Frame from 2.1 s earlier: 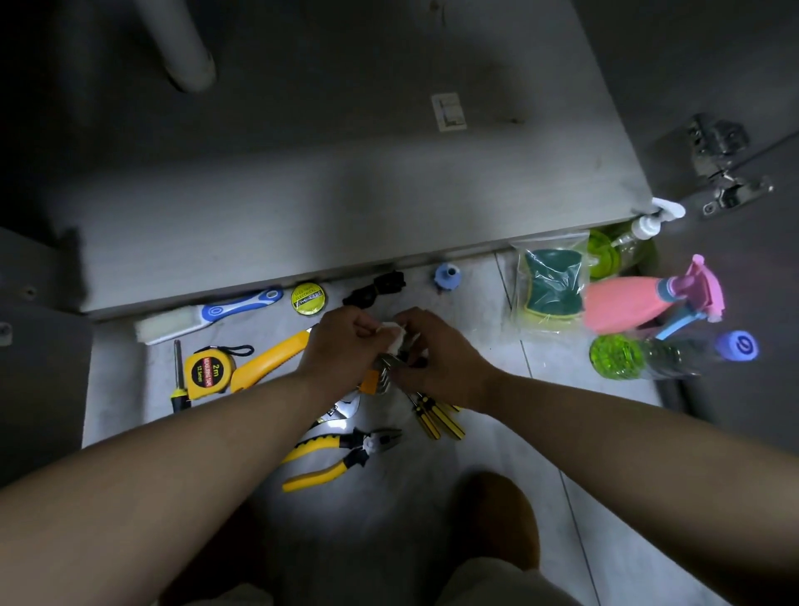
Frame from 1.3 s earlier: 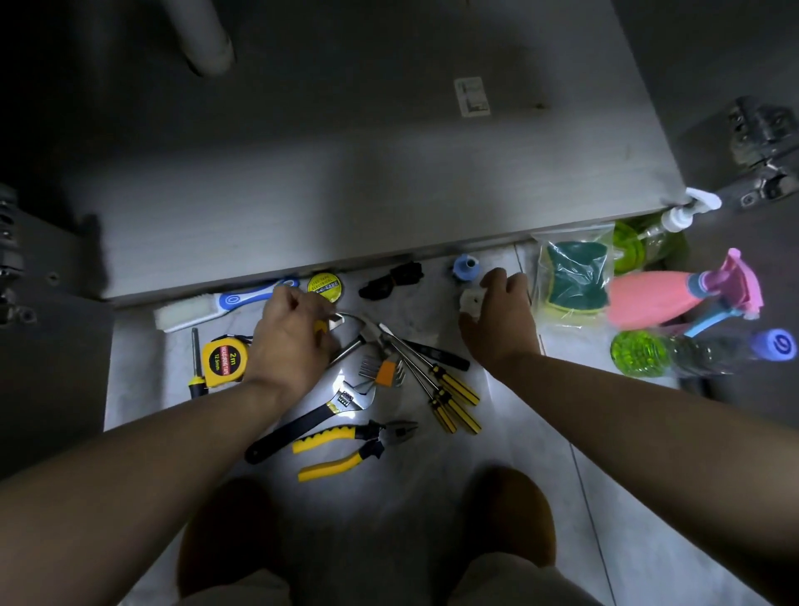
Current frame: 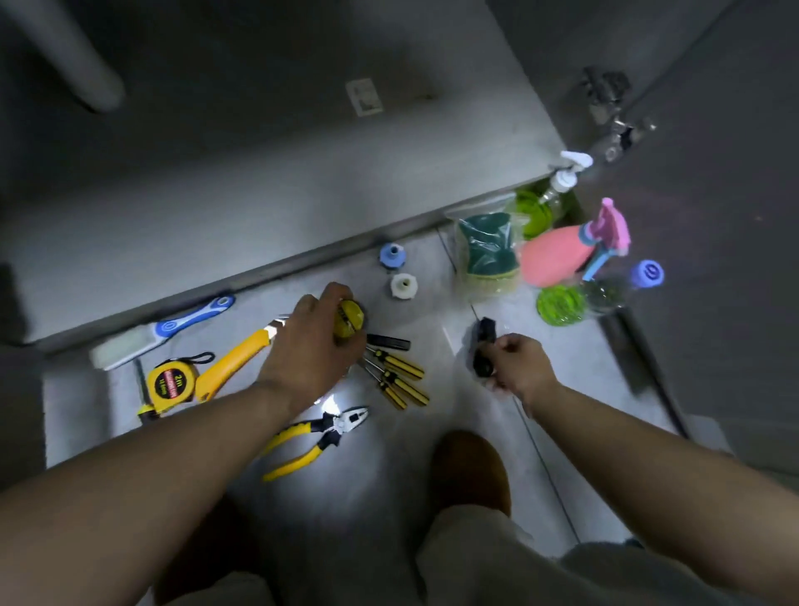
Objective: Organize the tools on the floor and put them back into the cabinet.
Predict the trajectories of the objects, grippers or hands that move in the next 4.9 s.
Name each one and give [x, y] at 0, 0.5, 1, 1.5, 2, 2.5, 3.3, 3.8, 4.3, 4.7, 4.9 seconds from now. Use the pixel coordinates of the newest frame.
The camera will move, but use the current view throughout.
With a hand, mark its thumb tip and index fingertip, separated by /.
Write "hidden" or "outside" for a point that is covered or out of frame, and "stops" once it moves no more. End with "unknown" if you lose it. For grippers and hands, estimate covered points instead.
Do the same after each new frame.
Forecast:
small black plastic part: [484, 347] [513, 311] stops
tape roll with yellow label: [348, 319] [448, 352] [532, 341] [532, 327] stops
blue and white brush: [162, 330] [162, 330] [162, 330] [162, 330] [162, 330] [162, 330] [179, 347] [333, 347] [466, 380] [567, 408] [564, 387]
claw hammer: [268, 375] [268, 375] [268, 375] [268, 375] [254, 382] [234, 389] [303, 404] stops
long yellow-striped screwdriver: [390, 359] [390, 359] [390, 359] [390, 359] [358, 353] [351, 357] [349, 358] hidden hidden hidden [437, 419]
long yellow-striped screwdriver: [388, 376] [388, 376] [388, 376] [388, 376] [360, 369] [354, 376] [358, 376] [384, 397] [416, 423] stops
black tweezers: [386, 341] [386, 341] [386, 341] [386, 341] [358, 334] [363, 333] [361, 335] [366, 336] stops
left hand: [360, 335]/[350, 304] [466, 367]/[453, 336] [418, 379]/[433, 351] [372, 409]/[399, 378] [251, 400]/[250, 369] [249, 397]/[246, 376] [169, 357]/[174, 340] [334, 351]/[343, 337] [460, 393]/[457, 368] [471, 381]/[475, 373] [427, 387]/[435, 382]
right hand: [478, 348]/[490, 357] [491, 324]/[489, 339] [535, 346]/[549, 346] [479, 349]/[485, 345] [380, 386]/[377, 341] [369, 401]/[379, 349] [374, 403]/[378, 347] [352, 369]/[351, 320] [463, 402]/[465, 382] [561, 406]/[568, 422] [554, 387]/[585, 395]

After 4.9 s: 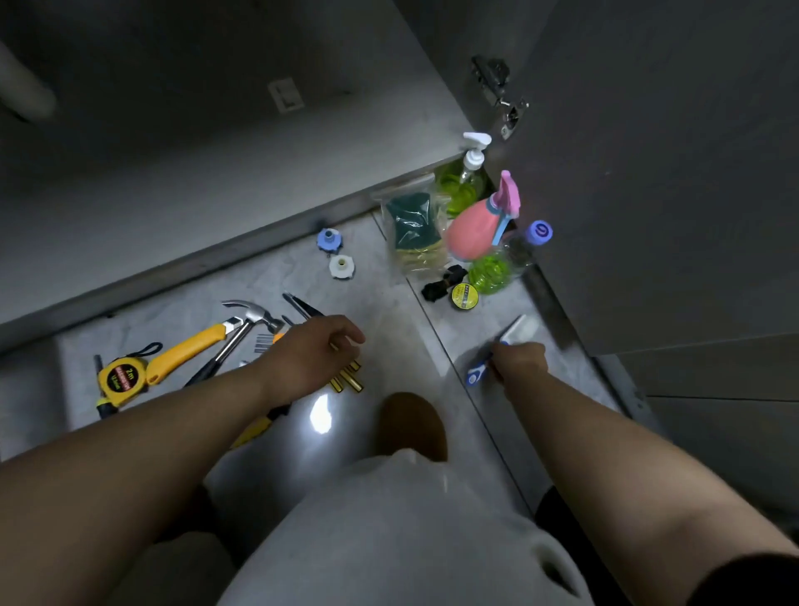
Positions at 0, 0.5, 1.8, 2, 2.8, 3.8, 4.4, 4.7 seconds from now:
blue and white brush: [498, 349] [473, 330] stops
claw hammer: [217, 360] [217, 360] [202, 362] [230, 351] [251, 338] [53, 406] stops
adjustable wrench: [215, 384] [215, 384] [194, 402] [201, 406] [177, 422] stops
yellow tape measure: [122, 379] [122, 379] [191, 378] [221, 359] [253, 334] stops
yellow utility knife: [190, 347] [190, 347] [231, 336] [261, 320] [277, 306] [286, 294] stops
screwdriver with black and yellow grip: [104, 400] hidden [134, 392] [164, 365] [185, 364] outside outside outside
long yellow-striped screwdriver: [351, 364] [351, 364] [323, 364] [320, 364] [321, 325] stops
long yellow-striped screwdriver: [347, 376] [347, 376] [293, 388] [273, 376] [200, 354] stops
short yellow-striped screwdriver: [335, 384] [335, 384] [320, 387] [307, 378] [285, 368] stops
hex key set in orange holder: [271, 341] [271, 341] [274, 343] [282, 342] [297, 335] stops
black tweezers: [305, 307] [305, 307] [298, 309] [321, 287] hidden [384, 288] stops
left hand: [353, 348]/[362, 343] [241, 376]/[258, 370] [171, 416]/[173, 358] [205, 395]/[198, 334] [211, 329]/[226, 337] [86, 410]/[95, 415] [93, 433]/[64, 383] [108, 433]/[107, 376]
right hand: [486, 348]/[517, 354] [432, 333]/[437, 337] [300, 380]/[273, 351] [301, 345]/[270, 314] [290, 310]/[281, 309] [221, 408]/[213, 397] [276, 402]/[257, 365] [277, 408]/[257, 369]

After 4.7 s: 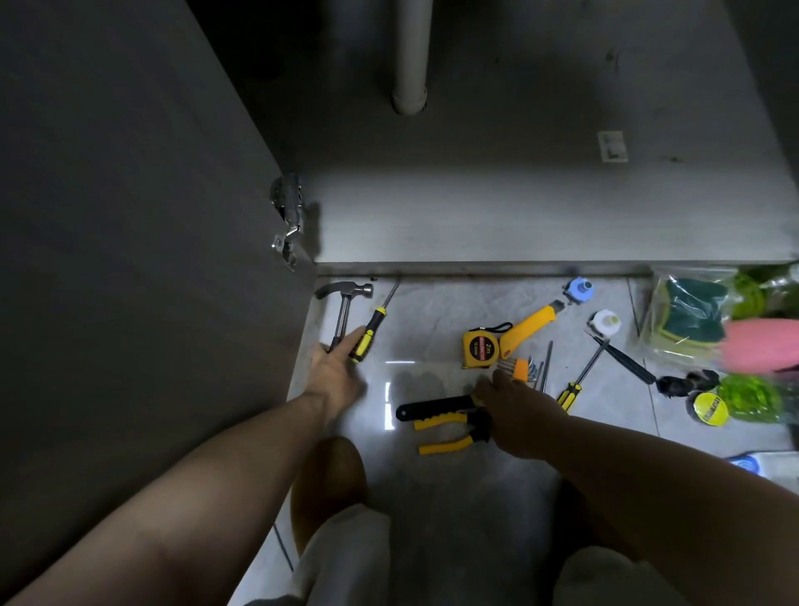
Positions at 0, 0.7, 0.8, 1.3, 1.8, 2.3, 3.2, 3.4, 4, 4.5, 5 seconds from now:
adjustable wrench: [446, 405] [446, 405] [446, 405] [446, 405] [451, 405] [447, 408] [390, 347] [380, 344] [376, 336] stops
yellow-handled pliers: [461, 429] [461, 429] [461, 429] [461, 429] [461, 429] [461, 429] [459, 433] [461, 433] [425, 373] [417, 349] [416, 352]
screwdriver with black and yellow grip: [375, 321] [374, 316] [383, 320] [521, 360] [547, 332] stops
left hand: [348, 376]/[362, 329] [348, 380]/[354, 337] [346, 378]/[353, 339] [353, 372]/[355, 340] [415, 419]/[425, 402] [412, 424]/[425, 399] [385, 376]/[381, 378] [380, 374]/[377, 372] [396, 365]/[388, 357] [411, 361]/[416, 366] [394, 357]/[380, 359]
right hand: [486, 427]/[476, 381] [376, 363]/[360, 328] [380, 368]/[377, 346] [498, 377]/[508, 373] [495, 401]/[500, 373] [493, 413]/[488, 381] [471, 458]/[459, 400] [477, 444]/[459, 400] [443, 368]/[417, 345] [435, 360]/[442, 355] [431, 386]/[430, 384]

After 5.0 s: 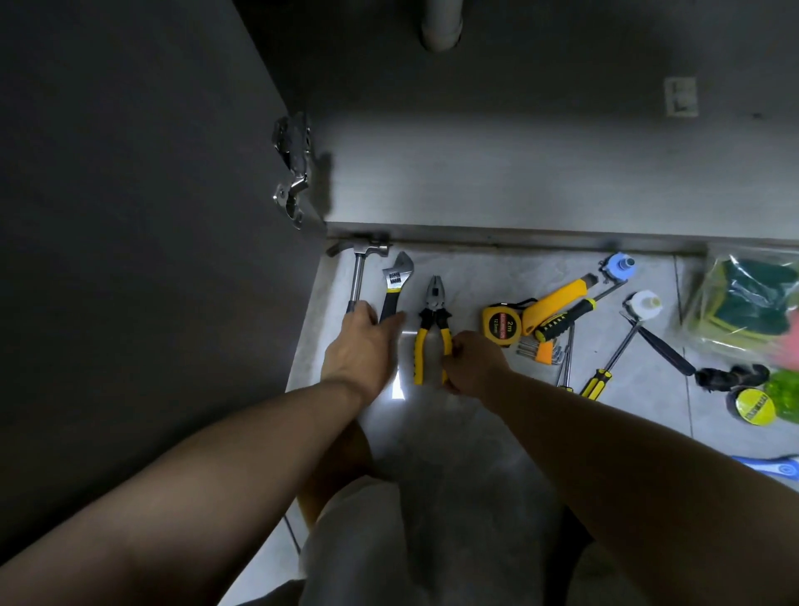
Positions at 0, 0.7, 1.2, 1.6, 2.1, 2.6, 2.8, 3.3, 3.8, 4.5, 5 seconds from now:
yellow tape measure: [501, 325] [501, 325] [501, 325] [501, 325] [500, 304] [501, 296] [501, 296] [502, 266] stops
yellow utility knife: [557, 300] [557, 300] [557, 300] [557, 300] [592, 289] [580, 259] stops
screwdriver with black and yellow grip: [577, 311] [577, 311] [577, 311] [577, 311] [597, 301] [579, 280] stops
long yellow-striped screwdriver: [608, 366] [608, 366] [636, 361] [645, 346] [653, 353] [653, 353] [653, 353] [652, 353] [599, 377] [583, 388] [548, 340]
hex key set in orange holder: [543, 351] [543, 351] [543, 351] [543, 351] [545, 346] [547, 340] [548, 338] [569, 301] stops
left hand: [407, 331]/[392, 331] [375, 347]/[386, 312] [437, 376]/[465, 341] [428, 385]/[447, 345] [437, 368]/[455, 338] [468, 343]/[495, 293] [475, 348]/[499, 318] [476, 337]/[496, 291] [477, 371]/[493, 349] [475, 380]/[493, 355] [504, 388]/[504, 367]
right hand: [446, 364]/[445, 361] [439, 365]/[444, 316] [554, 382]/[582, 372] [548, 352]/[579, 332] [532, 314]/[528, 281] [533, 348]/[539, 322] [545, 346]/[554, 346] [577, 355]/[604, 335] [579, 386]/[581, 390] [547, 402]/[559, 391] [495, 352]/[506, 349]

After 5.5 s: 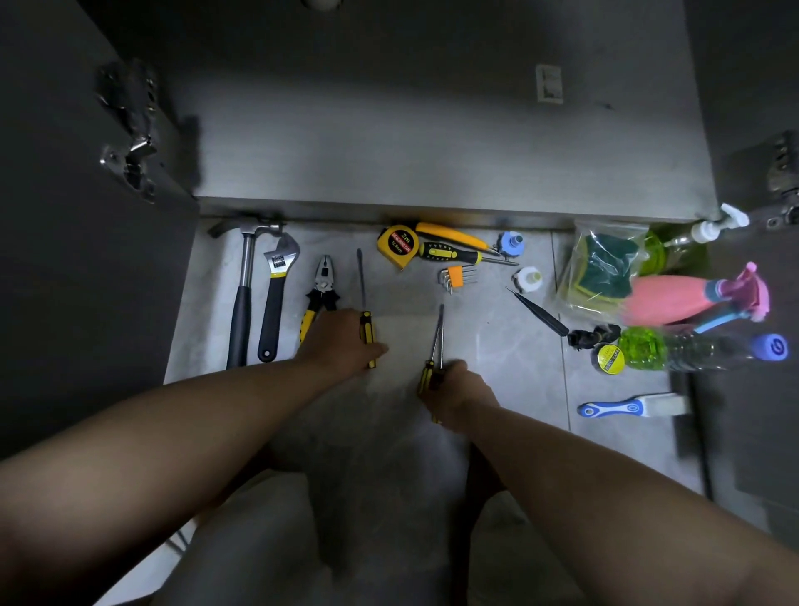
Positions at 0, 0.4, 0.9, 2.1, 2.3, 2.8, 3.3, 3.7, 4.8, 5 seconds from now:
screwdriver with black and yellow grip: [464, 256] [464, 256] [464, 256] [441, 248] [435, 250] [451, 285] [428, 314] [412, 309] [417, 306] [410, 309]
long yellow-striped screwdriver: [365, 310] [364, 309] [360, 309] [362, 292] stops
long yellow-striped screwdriver: [438, 365] [421, 334] [381, 324] [380, 291] stops
short yellow-striped screwdriver: [428, 366] [428, 366] [428, 366] [428, 366] [428, 366] [428, 366] [428, 366] [432, 333] [434, 317] [436, 325]
left hand: [388, 344]/[361, 343] [375, 348]/[352, 321] [364, 353]/[374, 320] [365, 364]/[366, 318] [382, 358]/[374, 312] [410, 300]/[414, 297] [416, 350]/[406, 333] [412, 341]/[392, 325] [402, 357]/[415, 332] [403, 357]/[421, 327]
right hand: [425, 376]/[441, 373] [404, 358]/[426, 352] [384, 354]/[396, 340] [446, 266]/[450, 241] [443, 265]/[443, 239] [453, 314]/[434, 285] [438, 354]/[449, 349] [425, 349]/[426, 347] [426, 327]/[434, 300] [418, 282]/[401, 239]

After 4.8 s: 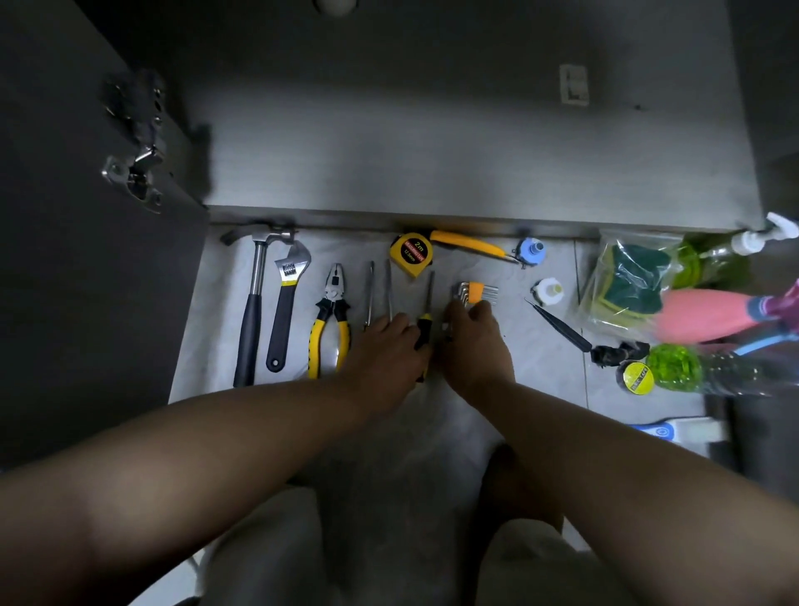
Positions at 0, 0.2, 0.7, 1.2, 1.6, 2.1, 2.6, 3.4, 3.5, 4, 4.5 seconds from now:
yellow tape measure: [412, 252] [410, 252] [416, 257] [520, 313] [514, 324] stops
screwdriver with black and yellow grip: [426, 322] [418, 326] [418, 326] [418, 326] [418, 326] [413, 311] [424, 312] [424, 322] [421, 321] [428, 341] [428, 341]
long yellow-striped screwdriver: [370, 312] [370, 312] [370, 312] [370, 312] [370, 312] [367, 321] [366, 313] [365, 291] stops
long yellow-striped screwdriver: [388, 302] [388, 302] [388, 302] [388, 302] [388, 302] [388, 322] [381, 318] [391, 288] [392, 288] [417, 346] [417, 346]
short yellow-striped screwdriver: [444, 332] [447, 341] [447, 341] [447, 341] [437, 330] [427, 307] [431, 312] [437, 320] [442, 324] [438, 335] [438, 335]
left hand: [413, 371]/[426, 345] [414, 371]/[433, 339] [414, 375]/[429, 346] [410, 380]/[423, 341] [404, 366]/[422, 338] [365, 394]/[369, 333] [363, 361]/[373, 319] [418, 362]/[436, 318] [420, 370]/[428, 327] [413, 372]/[425, 319] [454, 322]/[459, 305]
right hand: [439, 340]/[447, 312] [430, 293]/[414, 248] [425, 282]/[412, 242] [477, 333]/[494, 317] [437, 348]/[444, 346] [387, 348]/[394, 330] [401, 336]/[401, 341] [432, 342]/[447, 333] [432, 341]/[447, 334] [444, 336]/[457, 319] [530, 357]/[518, 304]

